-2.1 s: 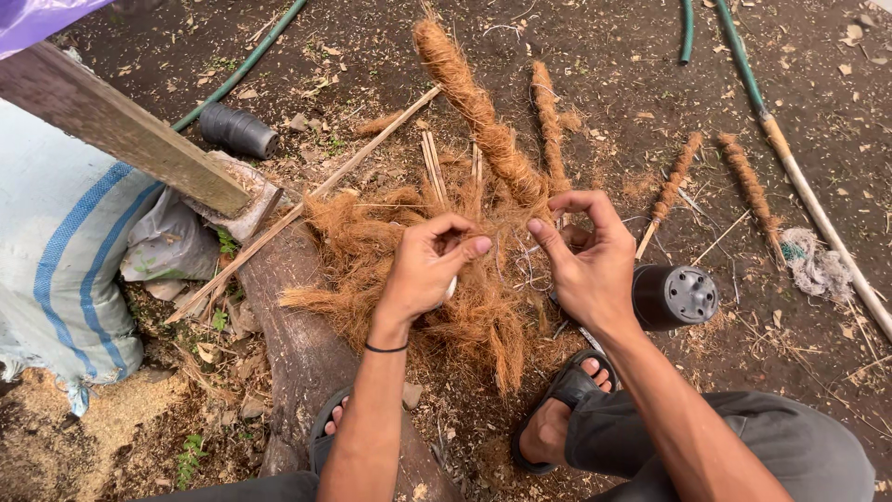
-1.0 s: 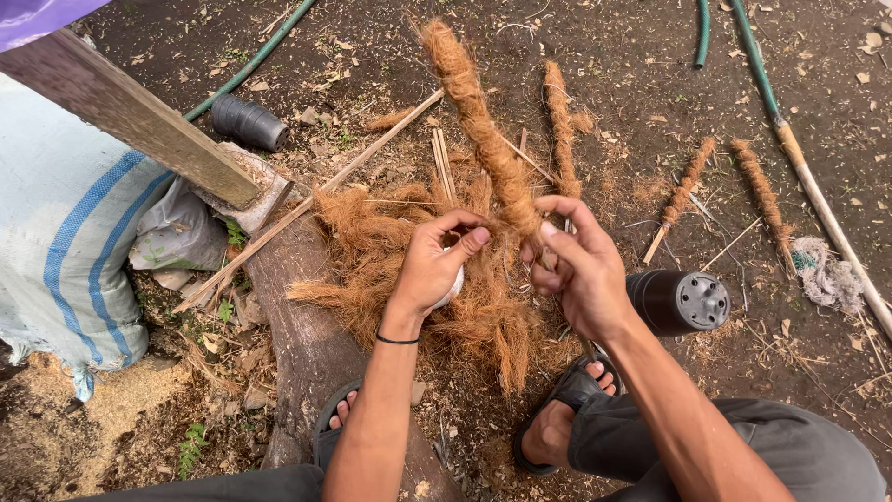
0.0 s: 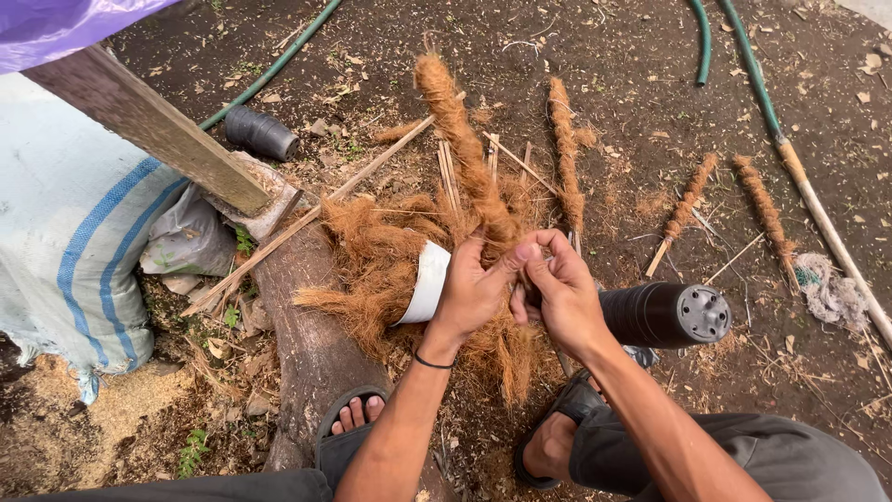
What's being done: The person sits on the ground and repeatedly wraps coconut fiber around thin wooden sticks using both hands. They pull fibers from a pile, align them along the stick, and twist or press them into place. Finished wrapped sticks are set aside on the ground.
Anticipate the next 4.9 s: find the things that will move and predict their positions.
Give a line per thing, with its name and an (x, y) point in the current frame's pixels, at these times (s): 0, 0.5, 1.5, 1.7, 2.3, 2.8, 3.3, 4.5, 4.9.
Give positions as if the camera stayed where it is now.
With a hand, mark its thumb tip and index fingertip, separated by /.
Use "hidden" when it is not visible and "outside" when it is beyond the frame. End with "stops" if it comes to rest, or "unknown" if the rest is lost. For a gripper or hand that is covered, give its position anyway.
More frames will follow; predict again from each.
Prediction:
coconut fiber-wrapped stick: (477, 179) (447, 161) (432, 160) (413, 169) (415, 182) (417, 188) (407, 195) (456, 199) (420, 223)
left hand: (517, 248)/(524, 241) (476, 234)/(471, 226) (461, 231)/(471, 237) (475, 229)/(477, 224) (473, 228)/(484, 247) (467, 226)/(483, 221) (441, 222)/(454, 240) (438, 213)/(492, 206) (418, 212)/(448, 220)
right hand: (524, 255)/(520, 250) (514, 269)/(513, 274) (516, 275)/(507, 286) (507, 283)/(496, 303) (503, 285)/(492, 306) (505, 294)/(501, 299) (490, 309)/(498, 301) (504, 297)/(517, 255) (486, 307)/(511, 306)

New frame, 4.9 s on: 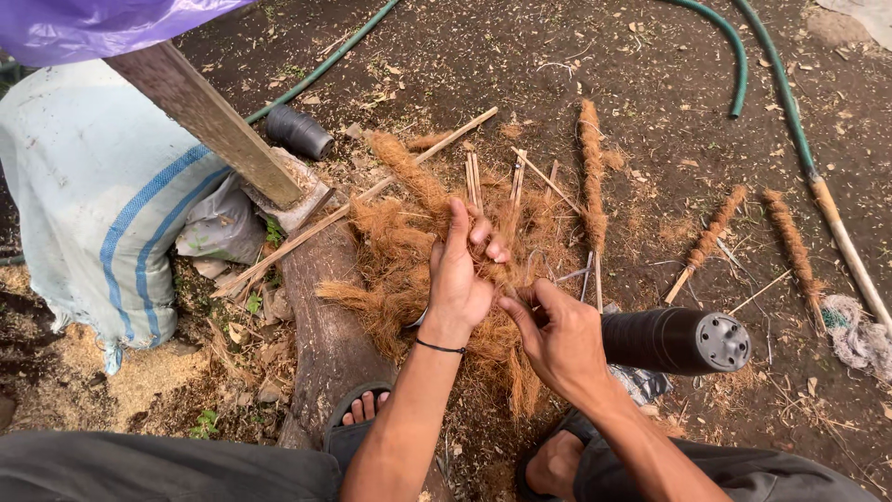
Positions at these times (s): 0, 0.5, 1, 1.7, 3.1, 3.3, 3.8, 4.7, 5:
coconut fiber-wrapped stick: (449, 216) (455, 209) (450, 209) (452, 221) (484, 220) (482, 218) (476, 242) (486, 225) (547, 238)
left hand: (448, 205)/(475, 216) (466, 219)/(485, 209) (429, 217)/(467, 190) (429, 199)/(461, 212) (508, 223)/(509, 218) (495, 224)/(513, 221) (421, 238)/(494, 214) (502, 210)/(518, 223) (557, 285)/(550, 240)
right hand: (505, 302)/(528, 303) (518, 296)/(522, 308) (511, 305)/(535, 316) (511, 298)/(522, 282) (546, 287)/(558, 288) (544, 284)/(560, 282) (520, 296)/(522, 309) (520, 294)/(539, 282) (574, 266)/(569, 231)

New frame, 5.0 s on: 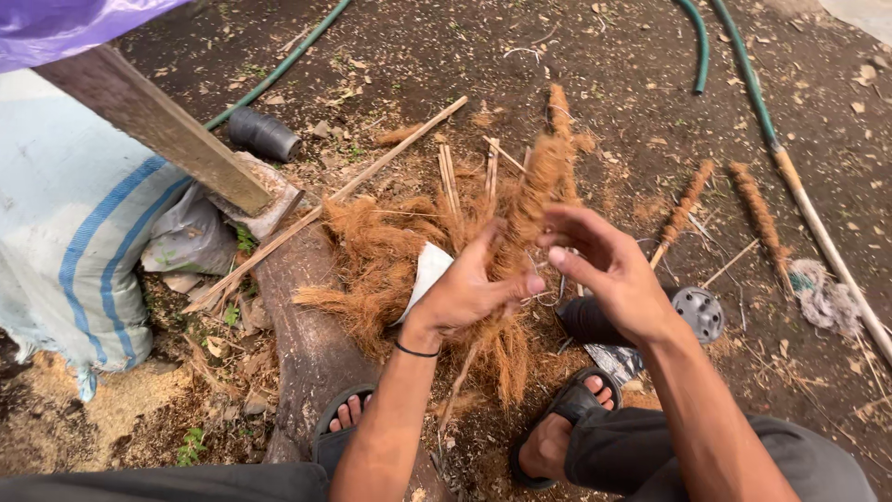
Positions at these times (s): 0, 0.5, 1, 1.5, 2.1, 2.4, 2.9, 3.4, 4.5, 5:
coconut fiber-wrapped stick: (521, 230) (587, 230) (472, 153) (586, 113) (462, 127) (464, 131) (457, 139) (460, 129) (432, 195) (432, 198)
left hand: (533, 278)/(525, 231) (547, 287)/(553, 268) (484, 213)/(482, 193) (556, 301)/(556, 313) (498, 216)/(489, 191) (491, 217)/(486, 210) (486, 218)/(479, 211) (490, 225)/(493, 216) (434, 211)/(437, 185) (448, 207)/(447, 181)
right hand: (549, 257)/(542, 222) (618, 199)/(623, 188) (515, 281)/(507, 272) (602, 217)/(591, 201) (557, 248)/(557, 230) (549, 251)/(552, 233) (529, 267)/(527, 263) (534, 267)/(515, 284) (517, 293)/(518, 300) (511, 292)/(513, 296)

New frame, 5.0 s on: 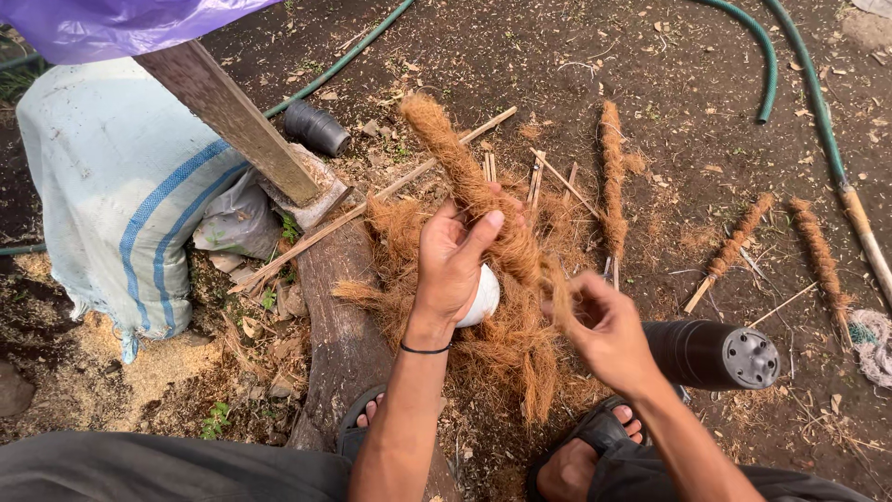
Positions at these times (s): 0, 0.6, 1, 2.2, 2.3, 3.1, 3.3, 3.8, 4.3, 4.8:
coconut fiber-wrapped stick: (481, 206) (480, 201) (473, 204) (476, 210) (478, 211) (489, 195) (509, 172) (525, 169) (526, 162) (459, 208)
left hand: (498, 217)/(498, 191) (487, 213)/(495, 191) (478, 206)/(487, 186) (479, 215)/(492, 199) (484, 217)/(492, 201) (495, 218)/(501, 211) (555, 269)/(524, 219) (548, 247)/(540, 247) (496, 262)/(519, 209) (491, 207)/(507, 224)
right hand: (550, 307)/(551, 311) (541, 322)/(539, 314) (548, 313)/(551, 297) (542, 314)/(519, 348) (534, 317)/(524, 354) (544, 298)/(542, 314) (555, 289)/(550, 293) (566, 281)/(563, 297) (570, 290)/(551, 323) (538, 306)/(533, 299)

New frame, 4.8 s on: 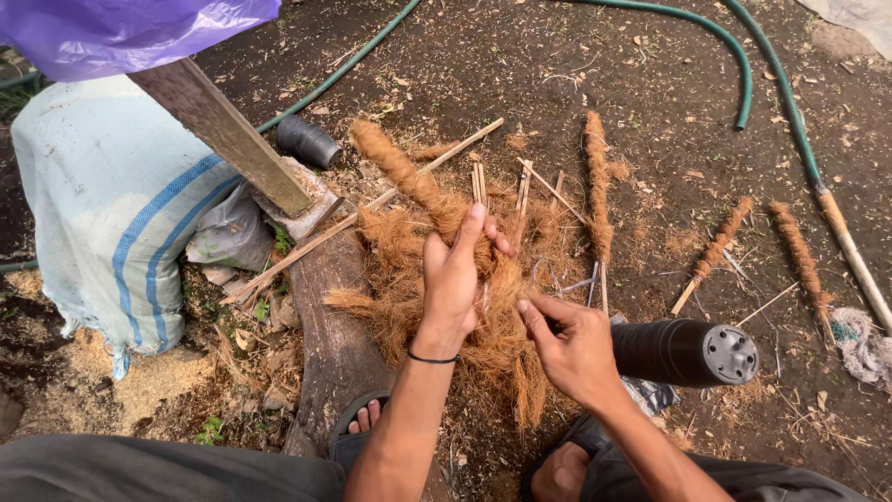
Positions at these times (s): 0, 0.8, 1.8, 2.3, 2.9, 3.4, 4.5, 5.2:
coconut fiber-wrapped stick: (446, 212) (439, 213) (429, 212) (449, 190) (462, 189) (484, 185) (488, 173) (550, 178)
left hand: (476, 210)/(493, 226) (470, 203)/(473, 223) (458, 198)/(461, 238) (418, 192)/(478, 199) (503, 223)/(496, 188) (517, 238)/(495, 228) (506, 228)/(505, 224) (540, 251)/(538, 247)
right hand: (525, 306)/(521, 299) (527, 308)/(530, 318) (531, 301)/(538, 309) (531, 306)/(537, 339) (546, 287)/(554, 294) (564, 277)/(571, 283) (549, 284)/(570, 256) (563, 283)/(583, 230)

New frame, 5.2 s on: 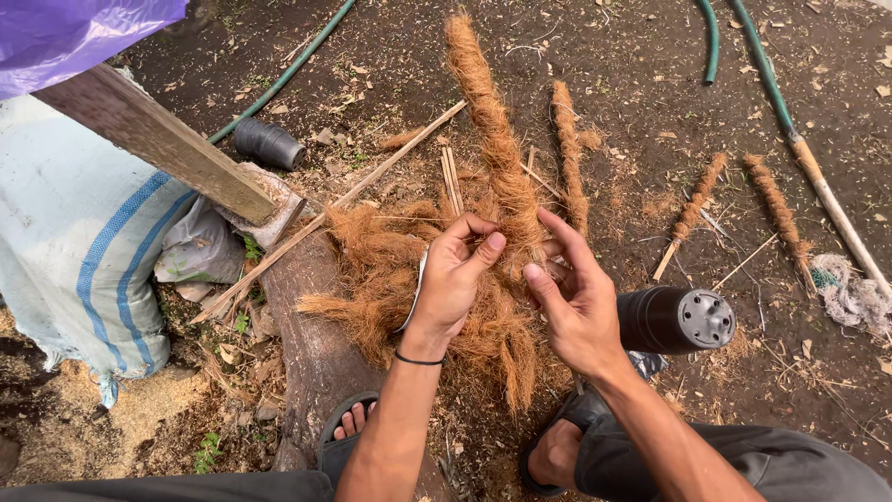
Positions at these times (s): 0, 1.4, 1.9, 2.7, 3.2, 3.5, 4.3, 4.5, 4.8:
coconut fiber-wrapped stick: (503, 160) (527, 154) (520, 142) (566, 120) (400, 214) (402, 230) (374, 242) (376, 241) (383, 241)
loose tuft of coconut fiber: hidden (533, 244) (492, 231) (466, 244) hidden hidden hidden hidden hidden
left hand: (502, 238)/(501, 233) (514, 258)/(509, 253) (464, 229)/(464, 228) (436, 226)/(425, 213) (336, 194)/(414, 194) (375, 196)/(401, 210) (378, 201)/(376, 230) (370, 200)/(374, 221) (376, 196)/(379, 224)
right hand: (527, 270)/(543, 212) (539, 259)/(556, 249) (558, 243)/(557, 234) (571, 237)/(567, 226) (496, 316)/(489, 307) (487, 307)/(490, 287) (478, 322)/(469, 317) (476, 323)/(461, 367) (467, 327)/(477, 357)

